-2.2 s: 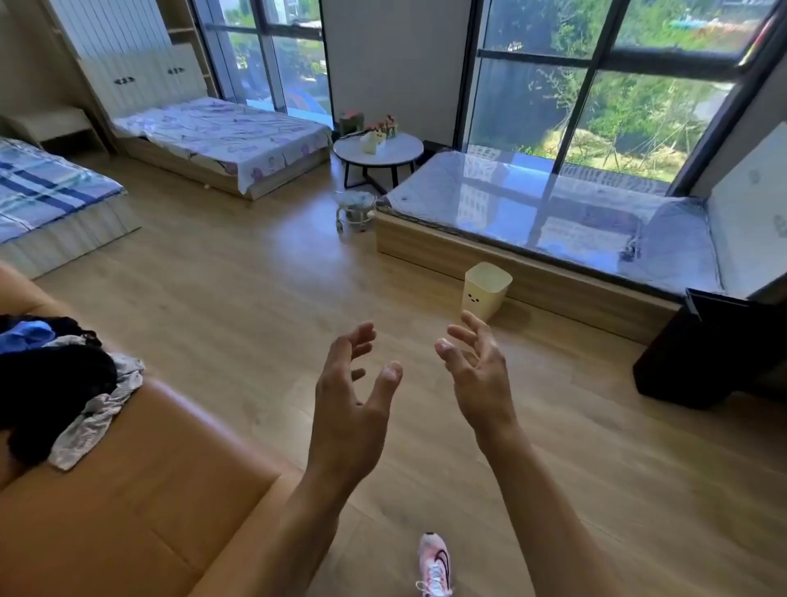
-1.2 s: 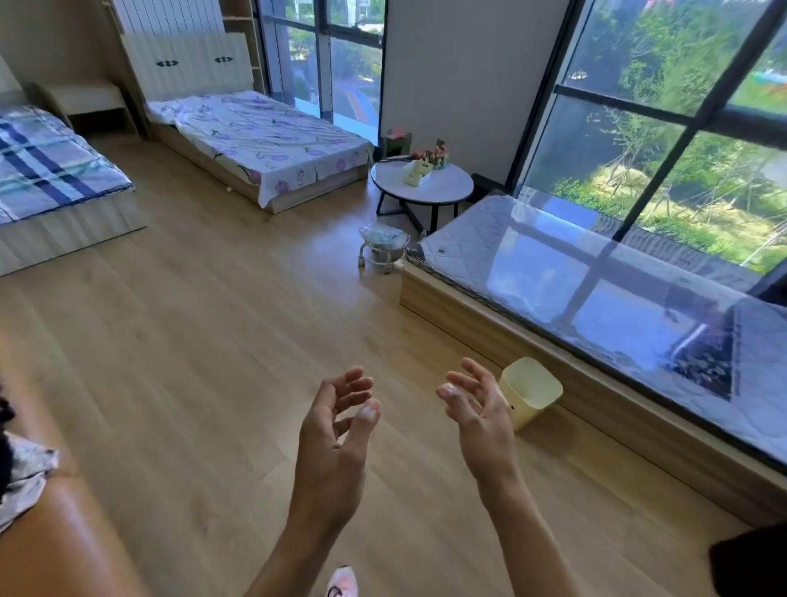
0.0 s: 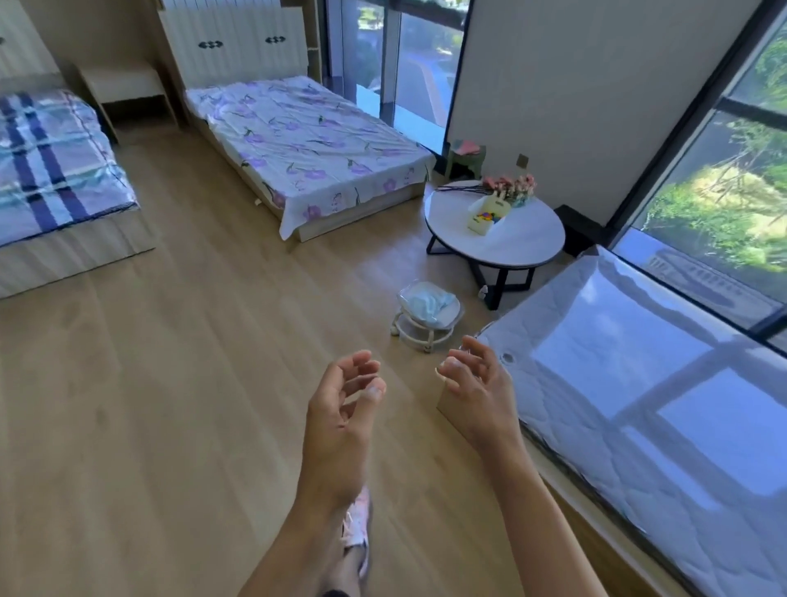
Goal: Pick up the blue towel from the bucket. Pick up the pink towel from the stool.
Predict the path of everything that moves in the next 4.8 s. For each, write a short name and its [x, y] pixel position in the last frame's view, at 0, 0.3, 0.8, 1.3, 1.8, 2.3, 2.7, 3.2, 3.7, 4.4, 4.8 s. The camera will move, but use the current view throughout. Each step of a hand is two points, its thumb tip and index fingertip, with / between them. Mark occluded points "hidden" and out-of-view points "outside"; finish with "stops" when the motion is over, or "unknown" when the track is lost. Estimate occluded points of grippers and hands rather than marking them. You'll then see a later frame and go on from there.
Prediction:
light blue towel: [429, 303] [429, 303] [429, 303] [429, 303] [429, 303] [433, 299] [417, 270] [394, 146] [391, 81] [407, 47] [426, 55]
left hand: [379, 381]/[377, 356] [389, 228]/[390, 218] [417, 164]/[419, 159] [424, 164]/[424, 169] [417, 219]/[417, 221] [406, 241]/[406, 243] [399, 215]/[400, 216] [387, 128]/[388, 125] [393, 75]/[393, 73] [406, 41]/[409, 35] [426, 39]/[428, 34]
right hand: [446, 358]/[459, 335] [438, 254]/[445, 245] [432, 196]/[436, 201] [431, 209]/[434, 211] [419, 273]/[423, 275] [414, 304]/[423, 306] [414, 266]/[422, 269] [396, 150]/[396, 146] [396, 65]/[391, 71] [407, 20]/[406, 27] [436, 39]/[433, 39]

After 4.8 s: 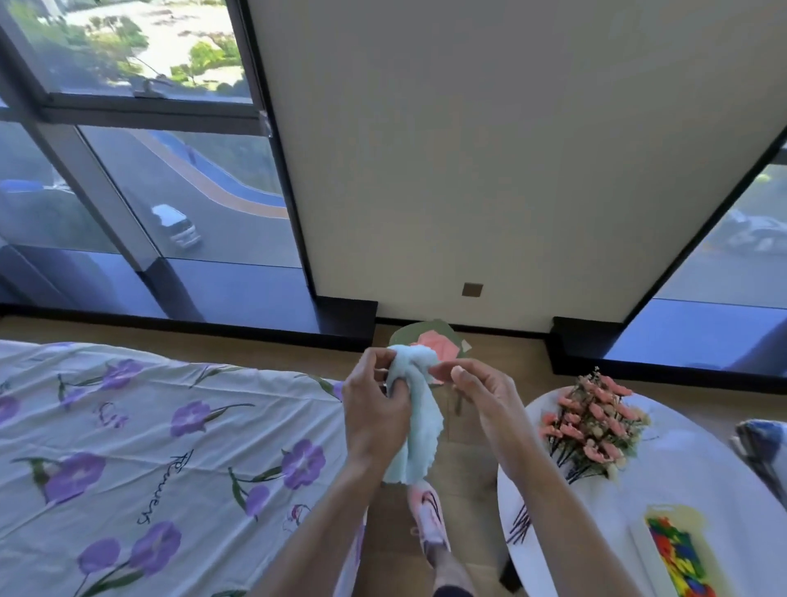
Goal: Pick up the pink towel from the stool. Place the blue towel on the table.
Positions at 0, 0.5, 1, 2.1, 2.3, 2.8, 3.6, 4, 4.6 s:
light blue towel: [416, 406] [410, 310] [399, 311] [423, 269] [471, 267] [711, 426] hidden hidden hidden
pink towel: [439, 347] [439, 347] [433, 351] [442, 291] [487, 290] [682, 479] hidden hidden hidden
left hand: [401, 376]/[403, 362] [397, 307]/[400, 294] [388, 316]/[391, 306] [433, 273]/[435, 269] [492, 274]/[480, 259] [723, 456]/[758, 423] unknown
right hand: [454, 374]/[435, 371] [445, 322]/[444, 323] [430, 340]/[436, 340] [450, 272]/[454, 261] [497, 275]/[493, 258] [776, 476]/[756, 446] unknown

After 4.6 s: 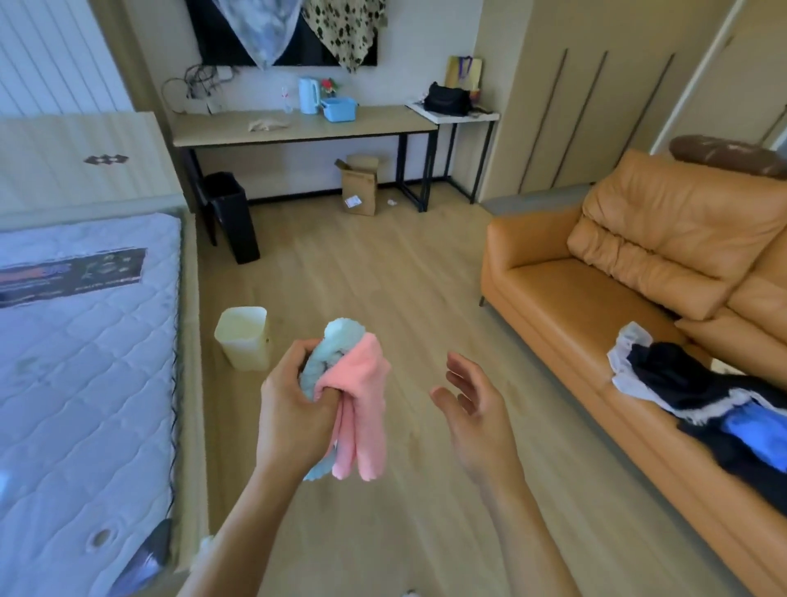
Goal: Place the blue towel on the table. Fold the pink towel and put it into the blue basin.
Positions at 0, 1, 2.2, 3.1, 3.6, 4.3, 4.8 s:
light blue towel: [327, 363] [328, 179] [331, 94] [298, 86] [288, 90] [272, 126] [266, 124]
pink towel: [358, 404] [343, 159] [342, 76] [314, 66] [295, 69] stops
left hand: [336, 377]/[340, 361] [333, 154]/[337, 140] [335, 73]/[337, 66] [306, 64]/[307, 56] [291, 65]/[290, 60] [273, 88]/[267, 91] [294, 63]/[292, 66]
right hand: [434, 387]/[446, 350] [370, 164]/[374, 154] [354, 78]/[354, 75] [318, 67]/[316, 64] [297, 69]/[298, 67] stops

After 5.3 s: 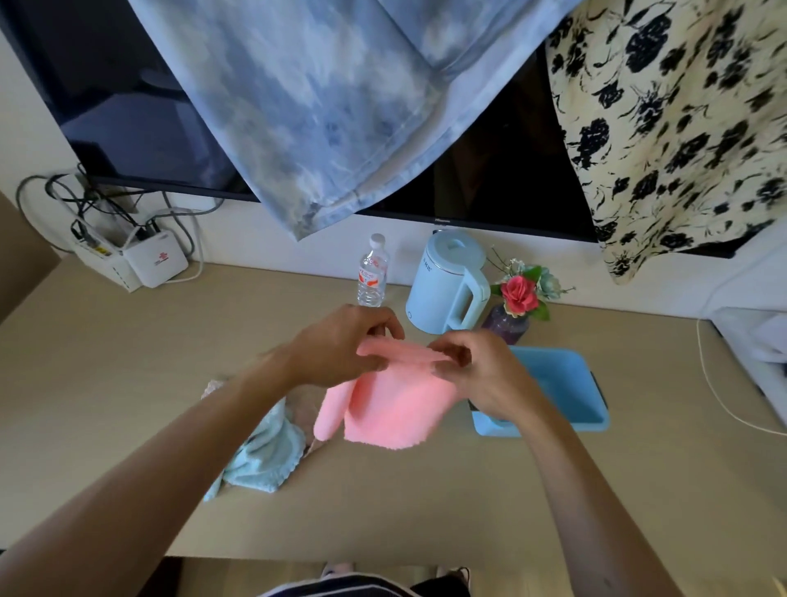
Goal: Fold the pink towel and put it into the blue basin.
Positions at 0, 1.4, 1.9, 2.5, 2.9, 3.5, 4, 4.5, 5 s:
light blue towel: [264, 453] [264, 453] [264, 453] [264, 453] [264, 453] [199, 426] [188, 439] stops
pink towel: [391, 396] [399, 412] [400, 463] [398, 455] [397, 448] [385, 445] [358, 446] stops
beige cloth: [304, 406] [304, 406] [304, 406] [304, 406] [304, 406] [209, 392] [111, 433] stops
left hand: [382, 362]/[397, 341] [348, 440]/[344, 444] [364, 460]/[346, 466] [360, 414]/[357, 414] [355, 403]/[352, 390] [270, 435]/[273, 417] [360, 498]/[369, 461] [333, 570]/[361, 481] [343, 447]/[330, 464]
right hand: [433, 365]/[424, 354] [458, 455]/[449, 454] [457, 489]/[452, 480] [467, 443]/[465, 431] [465, 435]/[476, 435] [404, 483]/[414, 454] [394, 505]/[377, 485] [376, 498]/[379, 490] [374, 467]/[382, 439]

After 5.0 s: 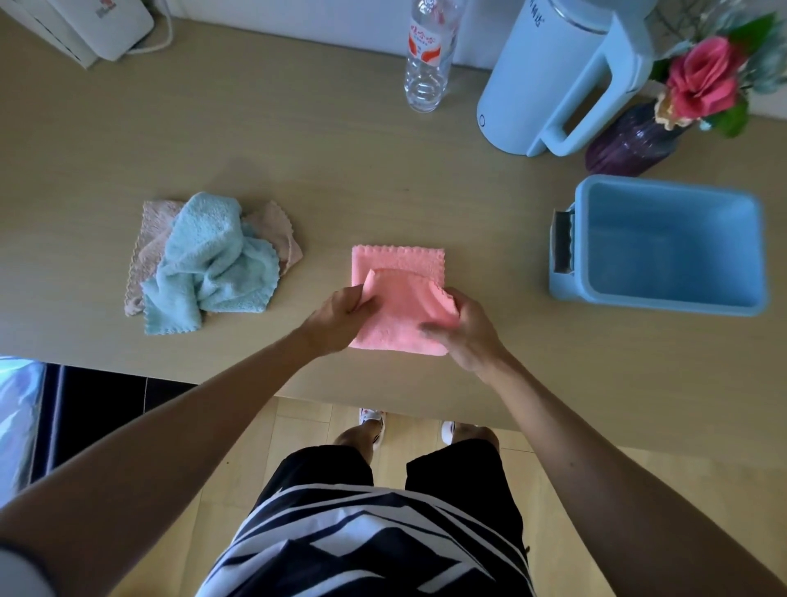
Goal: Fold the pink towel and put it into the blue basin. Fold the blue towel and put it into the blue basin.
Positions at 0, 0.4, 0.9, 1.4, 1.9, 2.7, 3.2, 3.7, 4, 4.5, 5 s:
pink towel: [398, 302] [395, 292] [402, 288] [407, 288] [411, 310] [712, 241] [640, 259] [631, 269] [618, 272] [643, 263] [643, 263]
left hand: [377, 299]/[360, 320] [360, 272]/[366, 295] [366, 292]/[352, 249] [404, 317]/[403, 272] [404, 301]/[397, 288] [681, 244]/[697, 202] [627, 287]/[631, 246] [630, 290]/[628, 248] [618, 292]/[628, 236] [636, 235]/[632, 221] [314, 283]/[303, 269]
right hand: [414, 329]/[426, 294] [419, 286]/[426, 285] [440, 303]/[445, 277] [410, 327]/[414, 312] [417, 340]/[429, 310] outside/[754, 232] [688, 256]/[675, 248] [664, 265]/[647, 239] [648, 263]/[634, 239] [655, 246]/[687, 194] [389, 272]/[419, 205]

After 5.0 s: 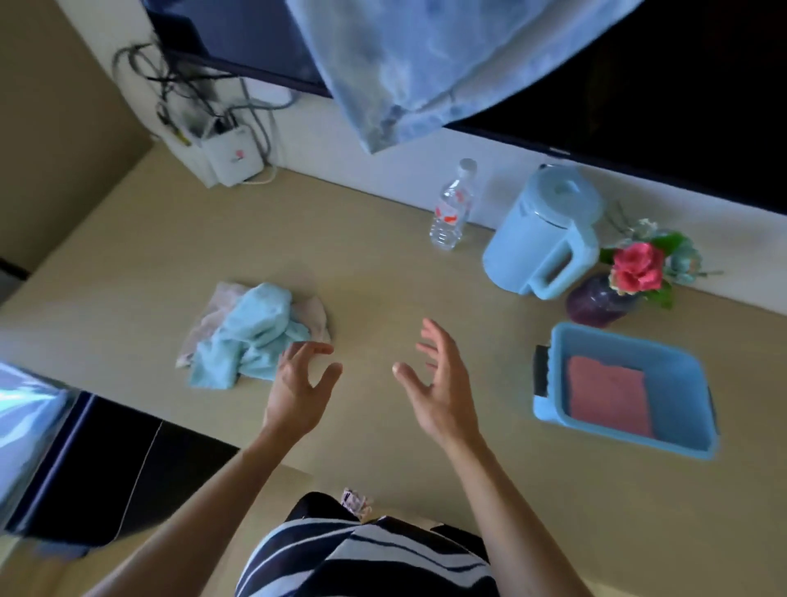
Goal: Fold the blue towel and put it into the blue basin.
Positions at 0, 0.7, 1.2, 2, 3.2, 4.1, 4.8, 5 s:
light blue towel: [250, 335] [297, 326] [370, 328] [432, 352] [429, 347] [411, 382] [418, 381] [427, 387]
left hand: [336, 365]/[330, 353] [279, 323]/[266, 316] [353, 267]/[359, 252] [420, 301]/[414, 305] [361, 343]/[365, 345] [374, 329]/[382, 318] [398, 391]/[394, 368] [412, 388]/[426, 354]
right hand: [396, 365]/[425, 320] [368, 367]/[393, 329] [362, 373]/[393, 300] [409, 344]/[416, 319] [493, 407]/[494, 392] [480, 380]/[480, 373] [447, 415]/[453, 393] [419, 458]/[424, 424]

